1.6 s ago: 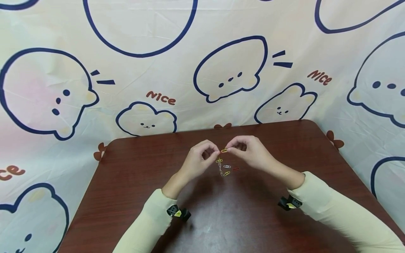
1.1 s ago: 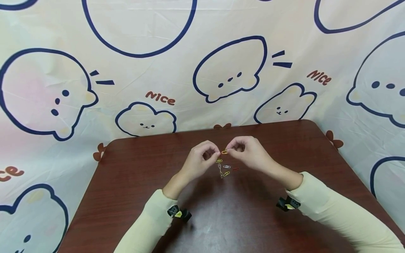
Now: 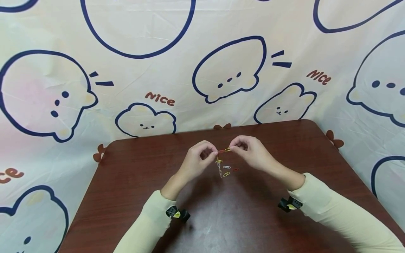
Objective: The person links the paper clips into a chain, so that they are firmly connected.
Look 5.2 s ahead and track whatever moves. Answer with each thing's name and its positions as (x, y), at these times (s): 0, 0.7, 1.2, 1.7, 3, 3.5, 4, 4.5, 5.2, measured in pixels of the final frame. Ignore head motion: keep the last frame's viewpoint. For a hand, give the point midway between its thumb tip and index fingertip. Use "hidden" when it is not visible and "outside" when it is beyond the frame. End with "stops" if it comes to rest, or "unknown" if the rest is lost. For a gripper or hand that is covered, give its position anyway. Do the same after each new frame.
paper clip chain: (219, 166) (225, 167) (220, 169) (216, 168) (206, 173) (206, 173) (207, 173) stops
yellow paper clip: (227, 150) (225, 151) (222, 153) (218, 153) (207, 157) (208, 157) (208, 157) stops
red paper clip: (235, 169) (235, 169) (235, 169) (235, 169) (235, 169) (236, 170) (235, 171) (233, 160) (226, 154)
left hand: (213, 153) (215, 157) (216, 154) (210, 153) (199, 158) (199, 158) (200, 158) stops
right hand: (226, 149) (223, 150) (220, 153) (221, 152) (233, 169) (234, 171) (235, 171) (233, 160) (226, 155)

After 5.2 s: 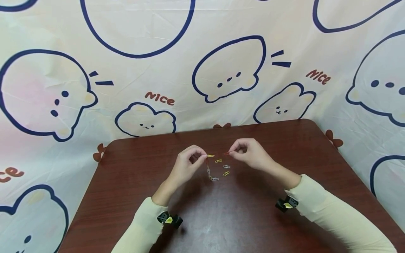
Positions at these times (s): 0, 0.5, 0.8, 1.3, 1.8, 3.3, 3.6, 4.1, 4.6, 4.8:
paper clip chain: (209, 171) (210, 171) (210, 171) (210, 172) (210, 172) (218, 171) (216, 172) (208, 172) (205, 173) (205, 173)
yellow paper clip: (211, 156) (213, 156) (212, 156) (214, 158) (214, 158) (215, 159) (213, 158) (205, 158) (200, 159) (200, 160)
red paper clip: (226, 153) (214, 153) (213, 154) (215, 155) (216, 156) (215, 154) (214, 154) (206, 154) (203, 155) (202, 156)
left hand: (203, 156) (205, 156) (205, 156) (206, 157) (206, 158) (207, 156) (207, 156) (198, 156) (194, 157) (194, 157)
right hand: (226, 154) (214, 154) (212, 155) (214, 155) (215, 156) (215, 154) (213, 155) (220, 154) (225, 162) (226, 164)

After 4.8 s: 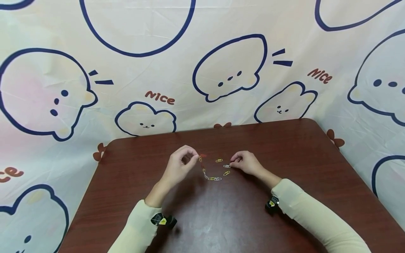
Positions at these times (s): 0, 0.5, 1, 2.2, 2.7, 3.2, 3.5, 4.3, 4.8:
red paper clip: (202, 156) (204, 156) (204, 155) (206, 155) (209, 155) stops
white paper clip: (227, 166) (226, 164) (227, 164) (230, 157) (226, 152) (217, 154) (213, 154) (215, 154) (217, 154)
left hand: (194, 157) (195, 157) (196, 156) (198, 156) stops
right hand: (227, 163) (226, 164) (225, 164) (229, 157) (225, 154) (216, 155) (212, 154) (214, 155) (216, 154)

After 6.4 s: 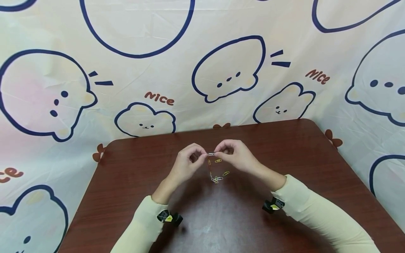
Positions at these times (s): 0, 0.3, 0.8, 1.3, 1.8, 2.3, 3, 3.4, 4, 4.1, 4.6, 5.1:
paper clip chain: (211, 174) (210, 174) (208, 175) (205, 176) (205, 175) (203, 176) (203, 175) (204, 175) stops
yellow paper clip: (209, 163) (207, 162) (202, 163) (196, 163) (195, 163) (195, 162) (197, 162) (199, 161) (203, 162) stops
red paper clip: (209, 158) (206, 158) (200, 158) (194, 159) (193, 158) (194, 158) (196, 158) (197, 157) (202, 158) stops
white paper clip: (211, 154) (208, 154) (202, 155) (196, 155) (195, 154) (196, 154) (198, 154) (199, 153) (204, 154) stops
yellow paper clip: (226, 174) (226, 174) (226, 174) (226, 174) (226, 173) (225, 173) (227, 168) (229, 158) (220, 152) (217, 152) (208, 153) (211, 153)
left hand: (202, 155) (198, 155) (193, 157) (187, 156) (186, 156) (187, 156) (189, 155) (191, 155) (195, 155) stops
right hand: (211, 154) (216, 153) (224, 156) (223, 168) (222, 171) (222, 173) (225, 169) (227, 158) (218, 153) (215, 153) (206, 154) (210, 153)

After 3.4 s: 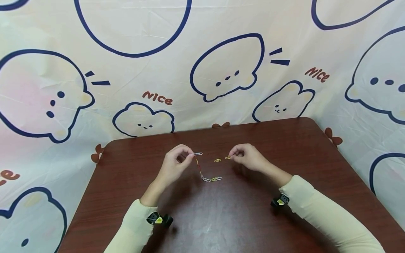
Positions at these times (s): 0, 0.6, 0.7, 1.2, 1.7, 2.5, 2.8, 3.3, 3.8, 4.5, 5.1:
paper clip chain: (202, 176) (204, 176) (204, 176) (205, 176) (205, 175) (213, 174) (212, 174) (211, 173) stops
yellow paper clip: (197, 162) (202, 163) (202, 163) (204, 163) (202, 162) (213, 165) (211, 165) (209, 165) stops
red paper clip: (196, 157) (201, 158) (202, 158) (203, 159) (202, 158) (212, 161) (210, 160) (207, 160) stops
white paper clip: (198, 153) (203, 154) (204, 155) (205, 155) (204, 154) (210, 156) (209, 156) (206, 156) stops
yellow paper clip: (228, 158) (218, 152) (216, 152) (207, 153) (210, 153) (210, 152) (209, 152) stops
left hand: (189, 155) (194, 156) (195, 156) (197, 156) (195, 156) (197, 155) (201, 153) (200, 153) stops
right hand: (226, 158) (217, 153) (214, 153) (205, 154) (209, 153) (208, 152) (207, 152) (204, 152) (211, 145) (217, 150) (216, 159)

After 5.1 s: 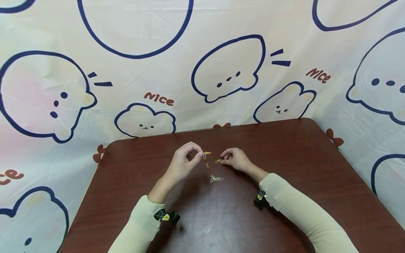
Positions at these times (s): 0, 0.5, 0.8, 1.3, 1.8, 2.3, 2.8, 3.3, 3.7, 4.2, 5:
red paper clip: (206, 162) (206, 161) (205, 161) (204, 161) (205, 160) (206, 160) (207, 161) (208, 162) (208, 161) (208, 160) (214, 163)
white paper clip: (204, 157) (205, 156) (204, 157) (204, 157) (205, 156) (206, 155) (207, 157) (208, 157) (208, 157) (207, 156) (214, 160)
yellow paper clip: (218, 161) (218, 161) (218, 162) (219, 162) (224, 154) (224, 151) (216, 151) (212, 152) (213, 151) stops
right hand: (217, 160) (215, 161) (215, 162) (217, 162) (222, 155) (221, 152) (215, 151) (210, 153) (213, 151) stops

